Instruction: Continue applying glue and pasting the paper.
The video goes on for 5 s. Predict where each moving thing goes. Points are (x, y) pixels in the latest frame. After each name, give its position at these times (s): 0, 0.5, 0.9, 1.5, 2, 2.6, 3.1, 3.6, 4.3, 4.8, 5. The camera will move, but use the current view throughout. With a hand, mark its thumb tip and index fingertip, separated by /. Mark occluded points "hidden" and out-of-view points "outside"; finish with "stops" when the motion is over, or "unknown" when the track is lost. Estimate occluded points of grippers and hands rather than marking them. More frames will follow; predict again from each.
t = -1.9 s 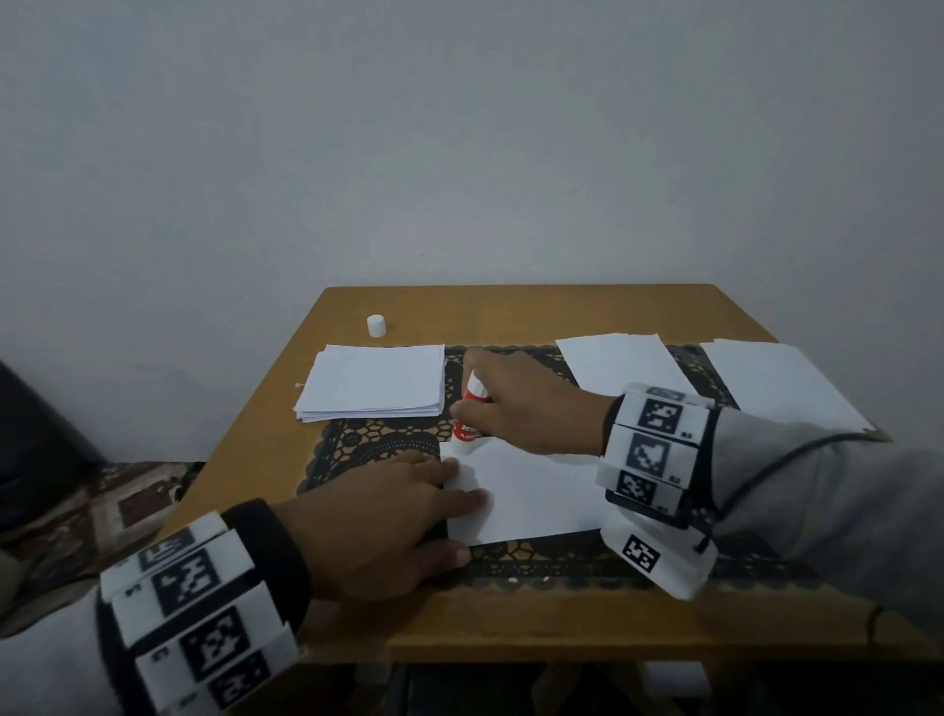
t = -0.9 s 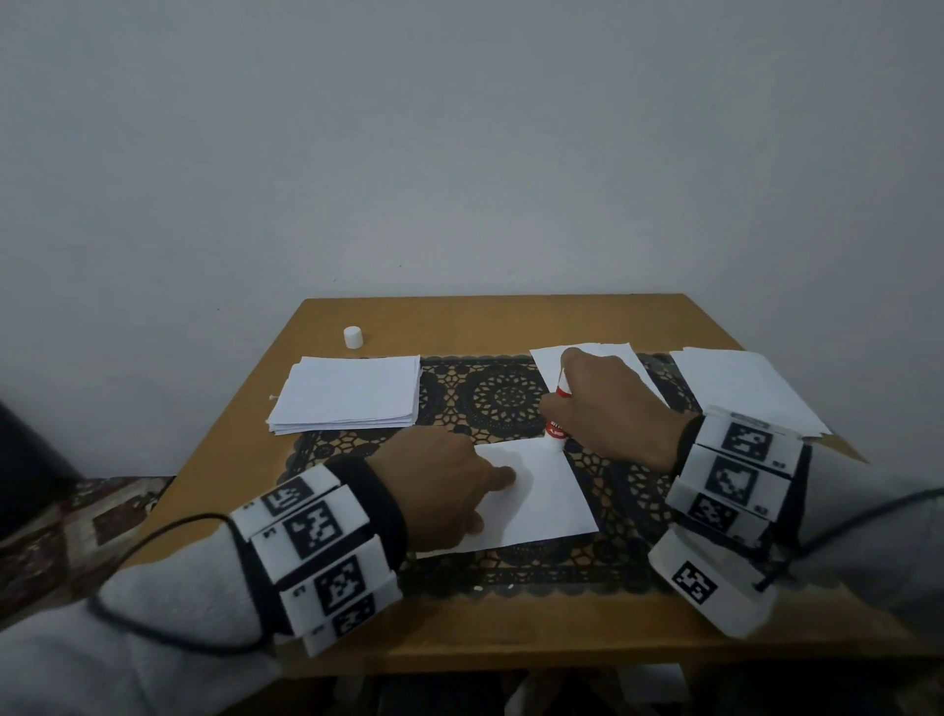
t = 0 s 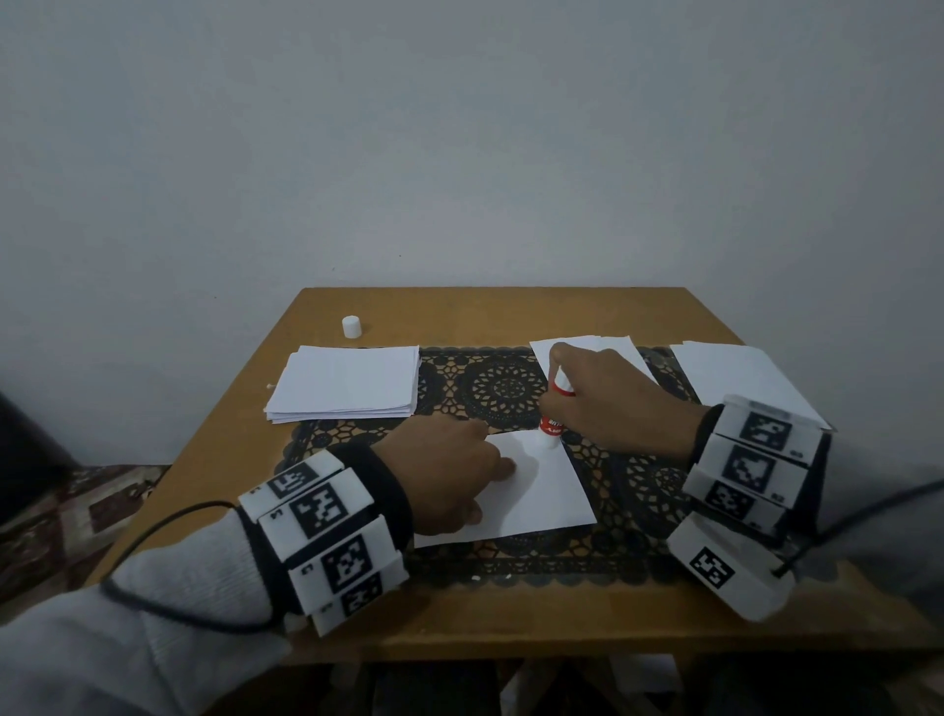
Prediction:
red and white glue stick: (556, 404) (583, 452) (599, 464) (634, 431) (638, 426) (582, 398) (503, 381) (515, 415) (552, 475) (605, 387) (601, 374)
white paper sheet: (501, 486) (501, 486) (501, 486) (500, 487) (493, 475) (483, 468) (482, 477) (479, 476) (480, 456) (510, 467) (504, 465)
left hand: (488, 504)/(518, 453) (487, 504)/(525, 450) (512, 504)/(517, 444) (511, 506)/(513, 432) (498, 463)/(523, 410) (477, 461)/(482, 437) (482, 480)/(484, 437) (480, 480)/(481, 437) (481, 374)/(514, 371) (448, 429)/(489, 426) (449, 445)/(480, 426)
right hand: (536, 390)/(550, 384) (553, 441)/(563, 429) (565, 451)/(585, 452) (608, 408)/(628, 418) (610, 402)/(627, 412) (564, 380)/(577, 384) (486, 376)/(499, 372) (497, 404)/(510, 404) (518, 464)/(530, 460) (583, 370)/(601, 378) (582, 358)/(598, 362)

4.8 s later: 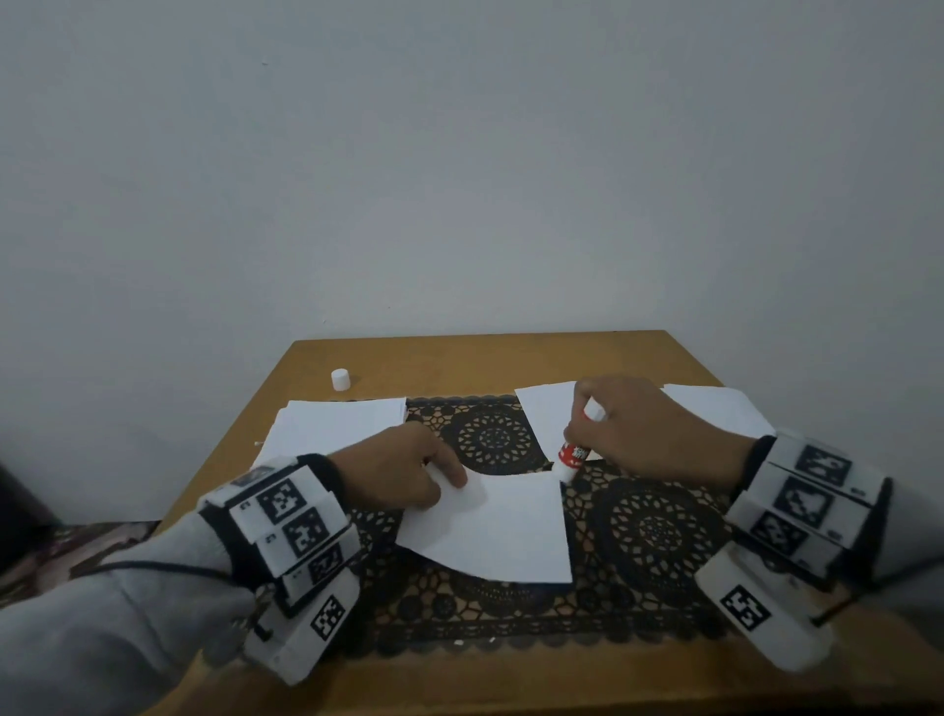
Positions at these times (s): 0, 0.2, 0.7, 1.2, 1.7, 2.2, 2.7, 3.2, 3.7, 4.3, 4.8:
red and white glue stick: (578, 441) (574, 429) (536, 446) (554, 485) (589, 487) (531, 355) (486, 358) stops
white paper sheet: (718, 407) (718, 407) (718, 407) (718, 407) (718, 407) (718, 407) (718, 407) (718, 407) (718, 407) (716, 438) (719, 434)
left hand: (431, 484)/(472, 480) (433, 500)/(464, 479) (456, 534)/(465, 488) stops
right hand: (561, 422)/(579, 430) (559, 409)/(575, 414) (525, 436)/(536, 433) (535, 475)/(550, 474) (598, 466)/(604, 461) (521, 366)/(530, 362) (487, 376)/(497, 352) (610, 384)/(612, 363) (726, 472)/(703, 437) (718, 465)/(728, 455) (737, 400)/(757, 398)

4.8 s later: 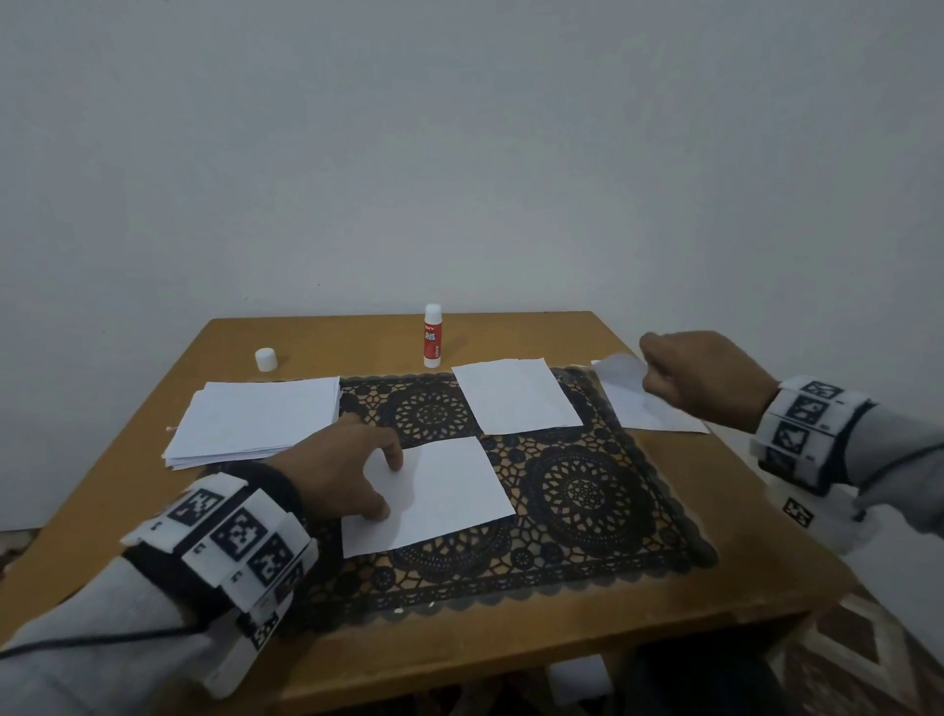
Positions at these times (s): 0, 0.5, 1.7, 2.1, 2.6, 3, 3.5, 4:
white paper sheet: (637, 384) (477, 387) (406, 488) (411, 495) (415, 488) stops
left hand: (397, 509)/(407, 464) (410, 438)/(425, 432) (343, 429)/(364, 431) (345, 432)/(376, 445) (337, 435)/(374, 442) (337, 432)/(373, 439) stops
right hand: (653, 371)/(669, 369) (575, 324)/(587, 340) (489, 441)/(495, 462) (489, 441)/(495, 459) (494, 447)/(494, 460) (498, 442)/(491, 456) (501, 445)/(492, 459) (489, 460)/(490, 456)

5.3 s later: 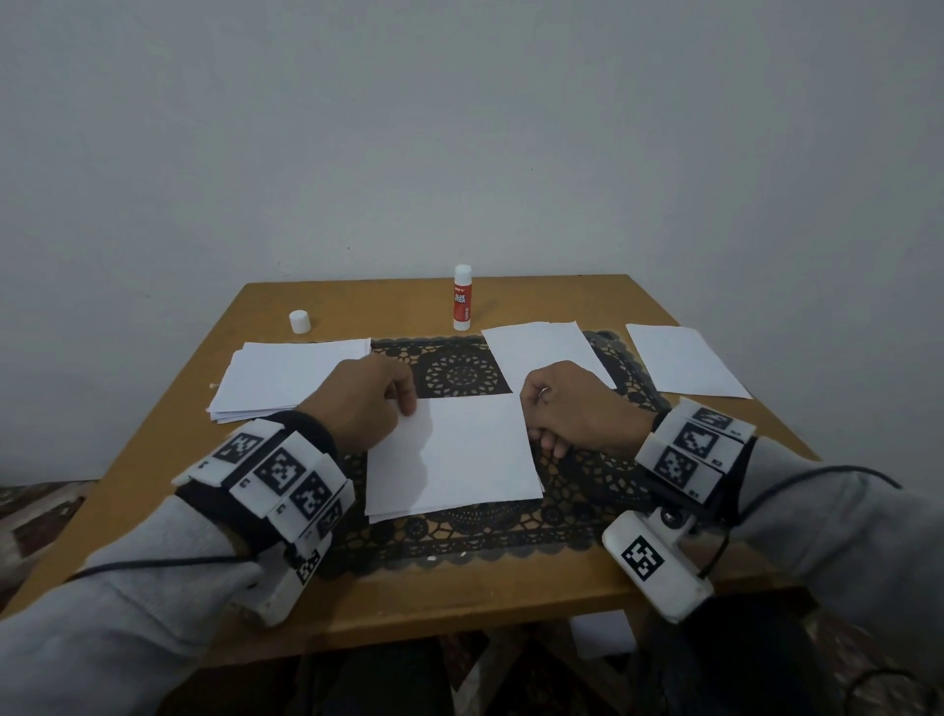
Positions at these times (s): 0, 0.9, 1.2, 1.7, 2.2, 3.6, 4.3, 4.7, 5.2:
white paper sheet: (450, 453) (446, 459) (446, 459) (421, 450) stops
left hand: (372, 401)/(411, 409) (407, 417)/(392, 425) (410, 440)/(399, 415) (398, 441)/(392, 437) (402, 437)/(393, 435) (389, 425)/(381, 423) (351, 373)/(355, 374) (370, 377)/(375, 381) (401, 432)/(403, 421)
right hand: (527, 410)/(526, 418) (488, 441)/(508, 411) (486, 442)/(500, 399) (373, 516)/(414, 470) (466, 513)/(479, 442) (460, 499)/(478, 415) (358, 510)/(381, 420) (357, 553)/(369, 444) (464, 541)/(465, 444)

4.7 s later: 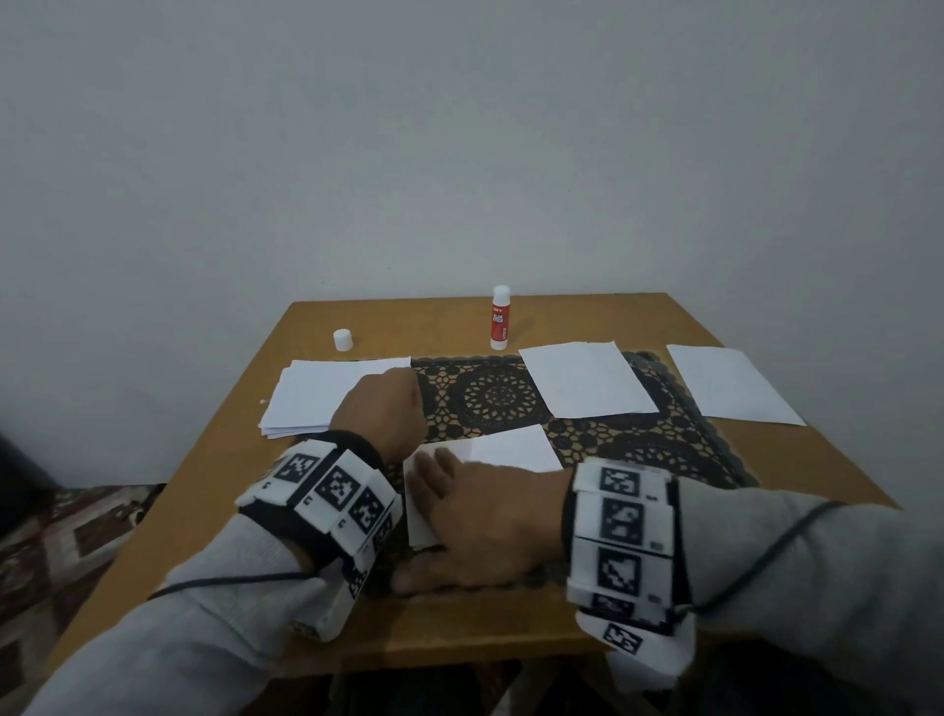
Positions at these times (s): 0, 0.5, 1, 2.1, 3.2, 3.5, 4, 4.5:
white paper sheet: (487, 461) (487, 461) (489, 487) (346, 374) (354, 391) (374, 389) (340, 387) (340, 387)
white paper sheet: (586, 379) (586, 379) (586, 379) (586, 379) (586, 379) (586, 379) (586, 379) (616, 376)
left hand: (412, 396)/(417, 400) (441, 451)/(443, 441) (456, 463)/(438, 434) (297, 364)/(295, 332) (296, 432)/(309, 395) (356, 414)/(359, 370) (578, 420)/(591, 366) (585, 414)/(592, 393)
right hand: (401, 573)/(412, 463) (507, 566)/(505, 465) (536, 564)/(535, 464) (418, 372)/(427, 382) (400, 420)/(408, 403) (478, 402)/(488, 395) (634, 378)/(642, 380) (636, 378)/(641, 381)

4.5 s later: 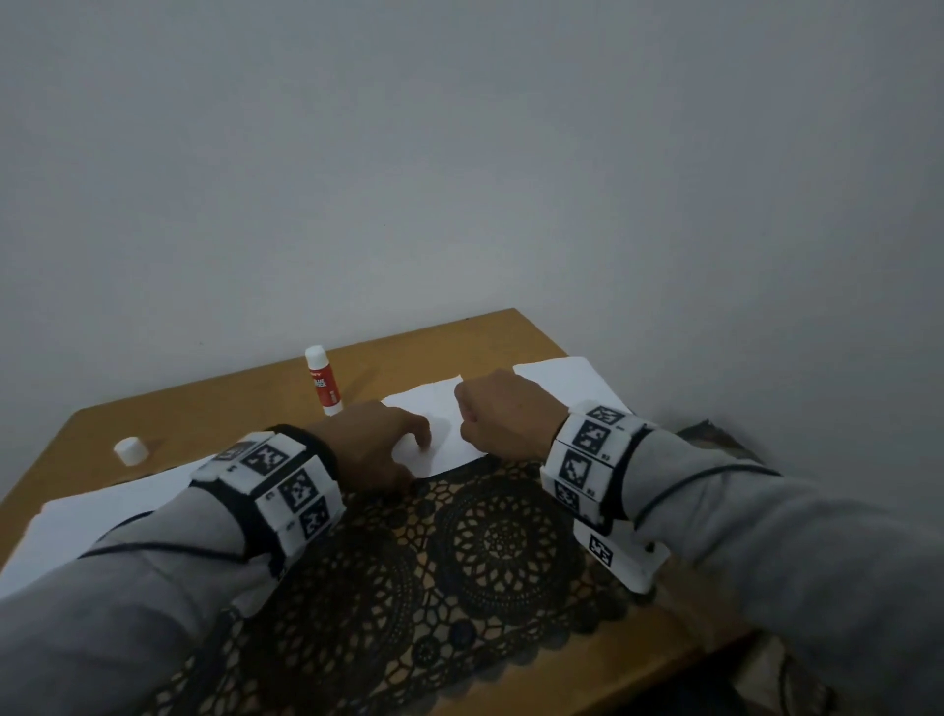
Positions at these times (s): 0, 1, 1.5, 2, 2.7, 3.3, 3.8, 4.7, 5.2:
red and white glue stick: (325, 381) (325, 381) (325, 381) (325, 378) (352, 381) (351, 398) (309, 463) (385, 487) (387, 466)
white paper sheet: (438, 425) (350, 547) (357, 556) (372, 560) (368, 550) (370, 560) (373, 575) stops
left hand: (421, 472)/(432, 442) (234, 547)/(282, 546) (277, 575)/(298, 541) (284, 580)/(310, 523) (272, 588)/(307, 533) (247, 553)/(281, 516) (252, 667)/(306, 586) (286, 657)/(323, 594) (329, 625)/(386, 520)
right hand: (469, 418)/(477, 419) (482, 399)/(486, 408) (439, 407)/(440, 406) (308, 393)/(326, 384) (334, 404)/(361, 398) (326, 421)/(365, 416) (279, 477)/(307, 470) (368, 502)/(389, 493) (367, 469)/(383, 471)

